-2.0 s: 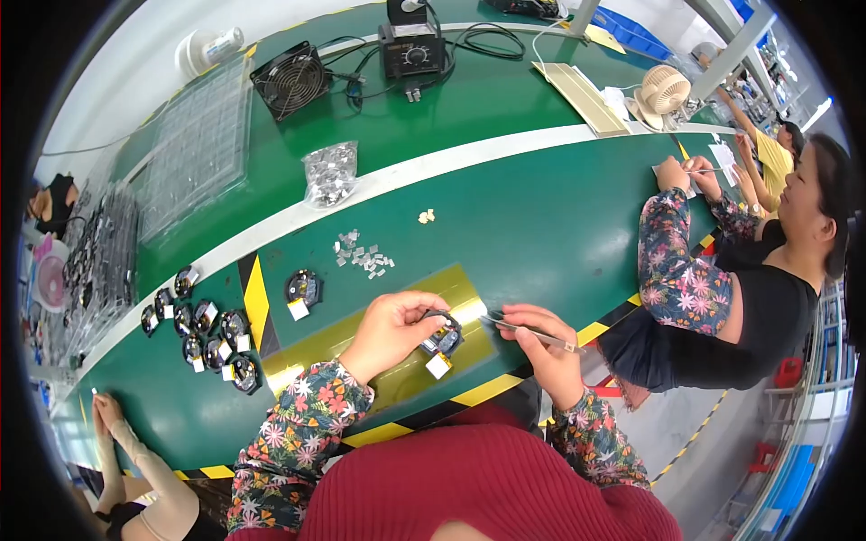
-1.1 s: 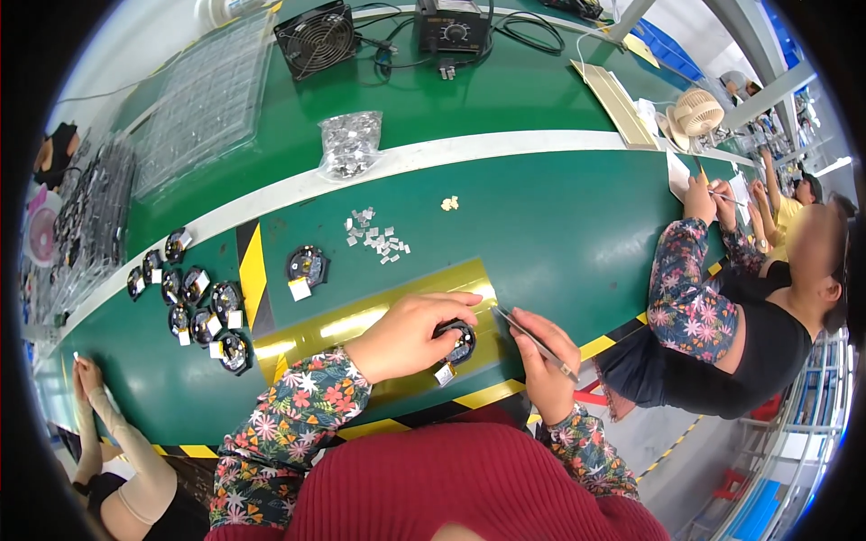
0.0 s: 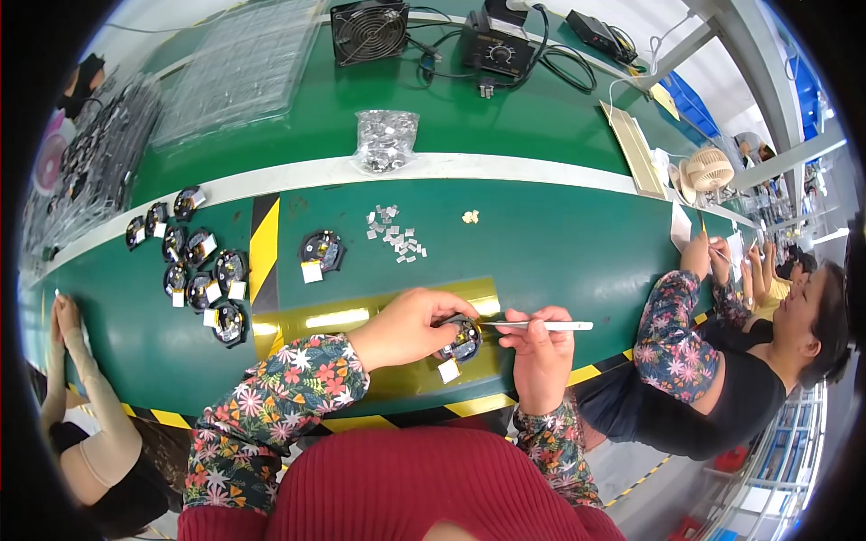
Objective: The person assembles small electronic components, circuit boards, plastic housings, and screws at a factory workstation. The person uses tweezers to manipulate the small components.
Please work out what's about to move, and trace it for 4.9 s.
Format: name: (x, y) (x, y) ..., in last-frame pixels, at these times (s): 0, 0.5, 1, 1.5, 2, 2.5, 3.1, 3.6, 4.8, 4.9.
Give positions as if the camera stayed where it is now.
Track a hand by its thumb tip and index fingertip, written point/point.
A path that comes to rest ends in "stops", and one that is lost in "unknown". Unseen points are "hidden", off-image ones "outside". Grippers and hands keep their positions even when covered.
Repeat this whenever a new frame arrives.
metal tweezers: (541, 325) (537, 327) (537, 330) (537, 333) (556, 372) (476, 365) (471, 359) (471, 364) (487, 294) (430, 308)
round black housing with circuit board: (459, 338) (458, 341) (458, 339) (457, 340) (444, 330) (447, 334) (445, 331) (446, 328) (635, 280) (635, 280)
round black housing with circuit board: (321, 250) (321, 250) (321, 250) (321, 250) (321, 250) (321, 250) (321, 250) (321, 250) (359, 259) (386, 279)
left hand: (462, 332)/(480, 320) (458, 332)/(478, 320) (457, 331)/(478, 320) (471, 327)/(478, 323) (464, 318)/(471, 315) (462, 317)/(474, 318) (458, 317)/(473, 312) (457, 320)/(470, 313) (360, 253)/(365, 237) (383, 264)/(389, 249)

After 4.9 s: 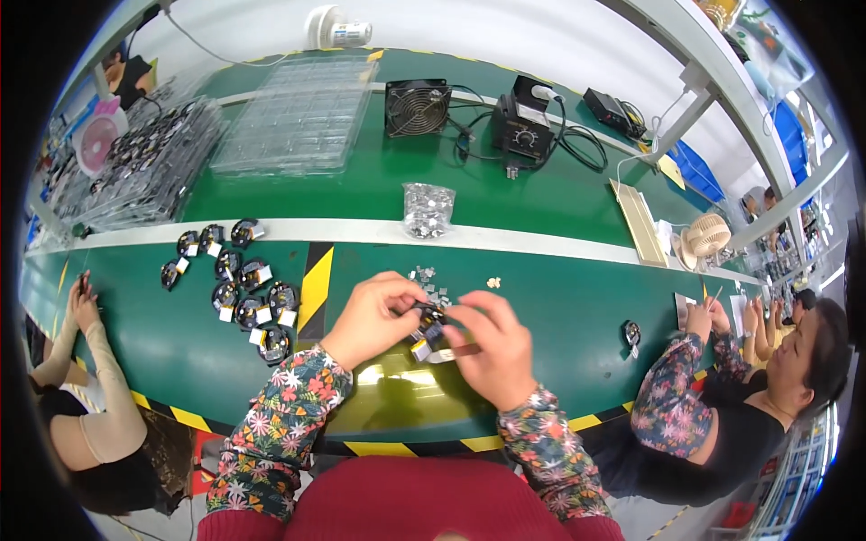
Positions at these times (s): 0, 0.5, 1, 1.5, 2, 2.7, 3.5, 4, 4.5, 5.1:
metal tweezers: (460, 352) (455, 354) (463, 348) (455, 357) (451, 363) (444, 365) (559, 348) (577, 358) (565, 352) (464, 308)
round black housing with circuit board: (428, 323) (444, 337) (446, 338) (437, 343) (433, 348) (429, 352) (441, 344) (460, 368) (451, 376) (452, 398)
left hand: (421, 314)/(429, 302) (444, 333)/(455, 318) (446, 331)/(455, 317) (447, 318)/(450, 324) (445, 323)/(448, 326) (444, 329)/(445, 333) (450, 336)/(459, 328) (472, 353)/(480, 344) (467, 369)/(475, 360) (467, 394)/(477, 385)
right hand: (463, 328)/(466, 314) (461, 332)/(463, 324) (465, 328)/(467, 325) (461, 335)/(461, 327) (453, 339)/(458, 333) (451, 341)/(453, 335) (567, 337)/(545, 340) (602, 339)/(575, 346) (576, 332)/(562, 340) (465, 319)/(469, 306)

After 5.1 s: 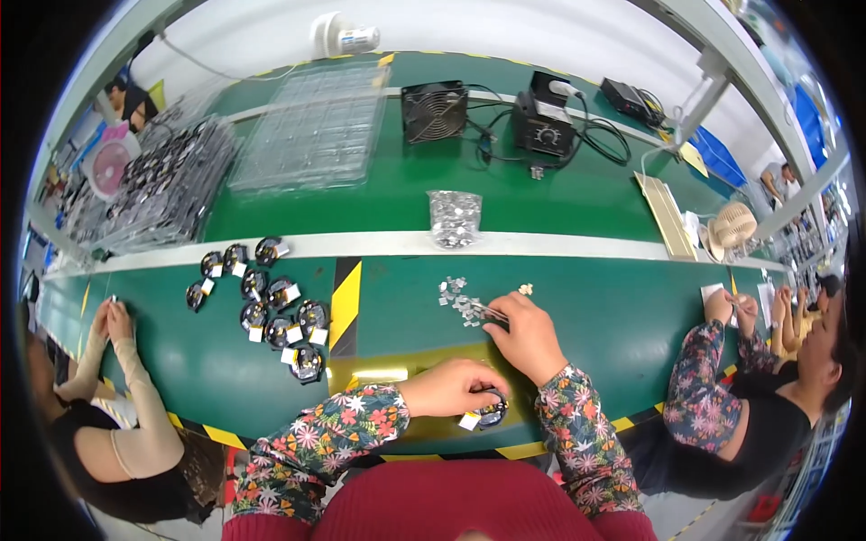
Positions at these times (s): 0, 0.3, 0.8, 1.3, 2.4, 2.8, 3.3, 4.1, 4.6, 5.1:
metal tweezers: (495, 315) (497, 314) (496, 299) (527, 302) (497, 332) (497, 336) (494, 341) (505, 311) (508, 301) (602, 362)
round black housing with circuit board: (487, 407) (492, 407) (506, 398) (501, 372) (476, 354) (473, 354) (473, 352) (481, 352) (478, 353) (479, 380)
left hand: (502, 402)/(511, 392) (506, 402)/(513, 395) (518, 388)/(524, 382) (512, 355)/(517, 348) (484, 343)/(489, 334) (483, 344)/(484, 335) (478, 345)/(484, 332) (487, 342)/(494, 329) (483, 343)/(488, 333) (488, 369)/(495, 362)
right hand: (498, 326)/(500, 313) (503, 322)/(507, 312) (513, 308)/(514, 304) (521, 313)/(522, 310) (494, 337)/(498, 334) (493, 339)/(497, 334) (491, 336)/(498, 333) (498, 334)/(502, 331) (506, 322)/(504, 323) (607, 355)/(594, 361)

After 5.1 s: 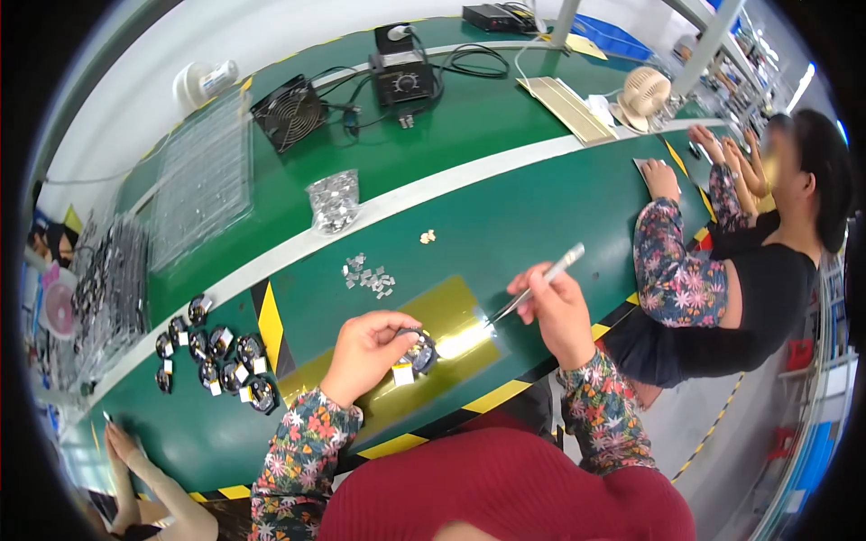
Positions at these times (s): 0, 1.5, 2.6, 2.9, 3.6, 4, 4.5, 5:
metal tweezers: (537, 284) (525, 332) (522, 292) (517, 296) (517, 297) (517, 298) (519, 307) (476, 341)
round black housing with circuit board: (415, 352) (448, 341) (435, 340) (437, 339) (437, 332) (439, 333) (436, 336) (415, 330)
left hand: (419, 337)/(424, 327) (463, 342)/(467, 328) (456, 332)/(468, 317) (455, 332)/(470, 318) (450, 331)/(466, 315) (455, 331)/(465, 316) (459, 324)/(464, 318) (448, 316)/(454, 309)
right hand: (539, 275)/(528, 286) (516, 327)/(510, 315) (528, 285)/(525, 281) (518, 292)/(516, 288) unknown

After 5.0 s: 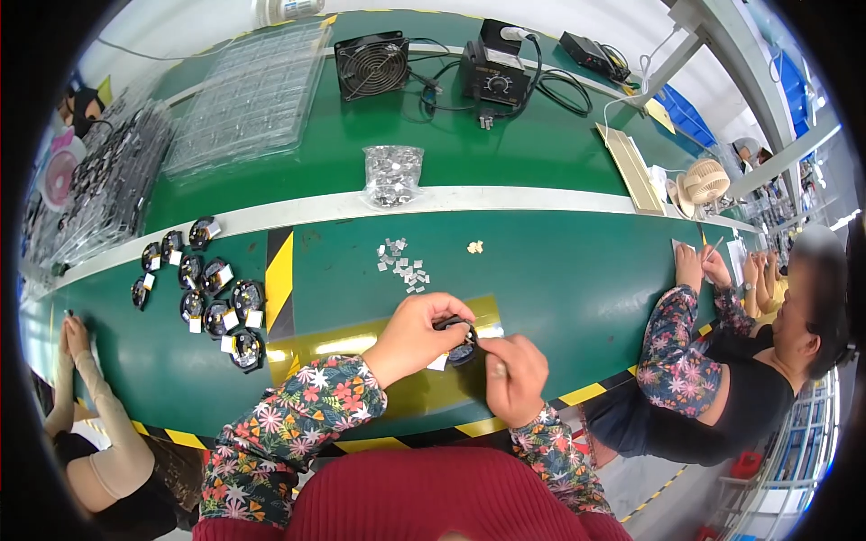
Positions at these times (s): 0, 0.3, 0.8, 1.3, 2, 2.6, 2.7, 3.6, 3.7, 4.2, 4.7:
metal tweezers: (495, 362) (468, 362) (462, 359) (481, 346) (491, 339) (601, 301) (625, 294) (438, 276) (439, 280) (427, 294) (425, 299)
round black housing with circuit board: (456, 341) (458, 339) (461, 338) (467, 339) (474, 354) (571, 319) (645, 304) (645, 304) (645, 304) hidden hidden
round black housing with circuit board: (203, 233) (203, 233) (203, 233) (203, 233) (203, 233) (203, 233) (203, 233) (403, 291) (412, 292) (418, 305) (424, 311)
left hand: (471, 327)/(477, 322) (468, 326)/(475, 321) (460, 328)/(471, 322) (462, 326)/(475, 317) (476, 328)/(489, 322) (391, 273)/(396, 243) (272, 232)/(273, 215) (403, 284)/(405, 269) (415, 288)/(419, 271) (415, 302)/(419, 275) (416, 308)/(423, 286)
right hand: (502, 350)/(492, 344) (487, 351)/(479, 331) (483, 350)/(478, 331) (482, 348)/(481, 330) (488, 342)/(502, 324) (601, 307)/(602, 294) (627, 301)/(633, 291) (427, 297)/(434, 256) (427, 297)/(432, 265) (431, 299)/(432, 281) (434, 300)/(437, 292)

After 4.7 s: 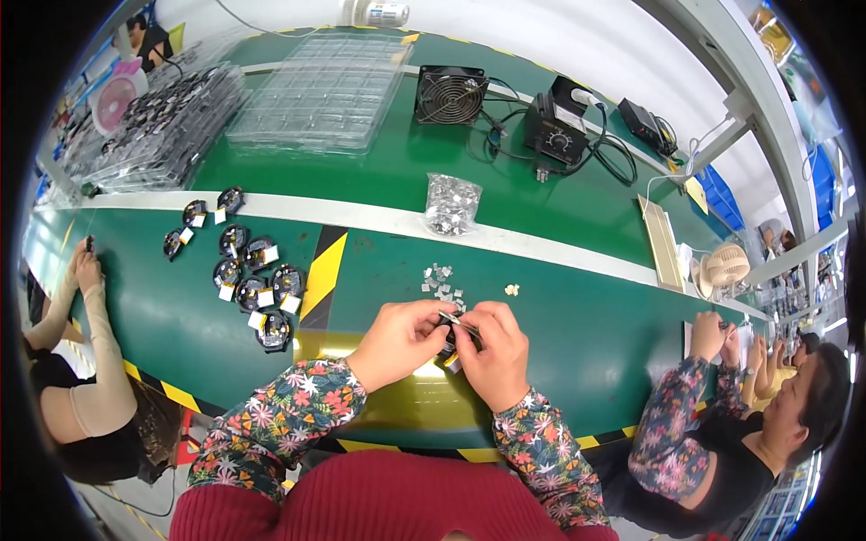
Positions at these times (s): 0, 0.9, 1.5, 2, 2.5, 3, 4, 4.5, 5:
metal tweezers: (460, 325) (456, 327) (449, 349) (449, 347) (450, 347) (451, 348) (545, 322) (511, 329) (507, 336)
round black housing with circuit board: (453, 335) (456, 337) (452, 346) (446, 350) (447, 354) (443, 352) (450, 343) (435, 332) (442, 334)
left hand: (448, 331)/(459, 313) (452, 334)/(462, 312) (458, 321)/(461, 323) (459, 319)/(456, 325) (461, 322)/(454, 331) (460, 325)/(461, 327) (459, 330)/(467, 321) (442, 318)/(453, 309) (445, 318)/(456, 312)

